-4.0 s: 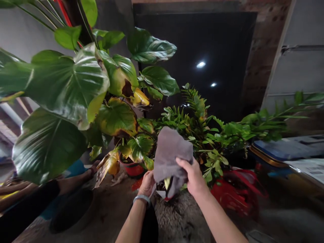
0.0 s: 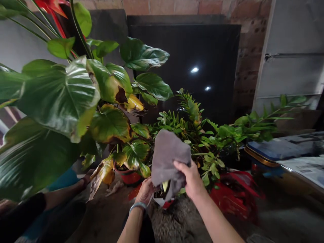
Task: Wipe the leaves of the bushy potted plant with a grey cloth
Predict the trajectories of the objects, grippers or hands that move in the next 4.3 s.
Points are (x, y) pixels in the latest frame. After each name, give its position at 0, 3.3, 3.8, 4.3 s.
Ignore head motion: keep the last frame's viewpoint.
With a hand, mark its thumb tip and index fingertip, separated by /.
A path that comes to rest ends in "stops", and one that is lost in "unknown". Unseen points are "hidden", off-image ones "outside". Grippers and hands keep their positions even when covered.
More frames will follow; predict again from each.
grey cloth with yellow-green side: (171, 161) (163, 200) (159, 204) (162, 205)
right hand: (174, 165)/(175, 158) (166, 188)/(166, 181) (163, 192)/(164, 184) (164, 191)/(165, 184)

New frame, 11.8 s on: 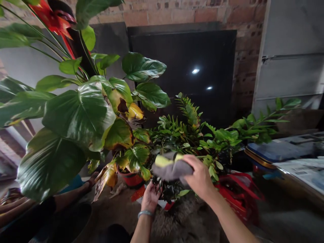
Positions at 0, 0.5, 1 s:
grey cloth with yellow-green side: (172, 167) (184, 165) (185, 178)
left hand: (154, 181)/(154, 184) (152, 181)/(150, 181) (155, 176)/(155, 172)
right hand: (185, 173)/(176, 160) (197, 172)/(189, 161) (192, 180)/(189, 172)

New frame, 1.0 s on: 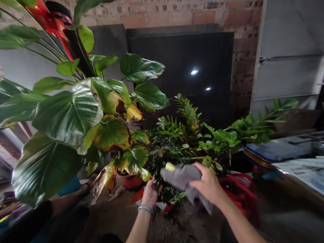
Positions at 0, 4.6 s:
grey cloth with yellow-green side: (184, 180) (175, 179)
right hand: (192, 182)/(188, 174) (186, 183)/(181, 172)

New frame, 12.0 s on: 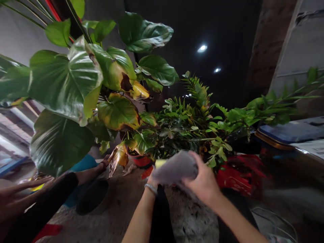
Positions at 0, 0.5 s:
grey cloth with yellow-green side: (176, 169) (180, 154)
right hand: (185, 172)/(187, 149) (184, 170)/(186, 158)

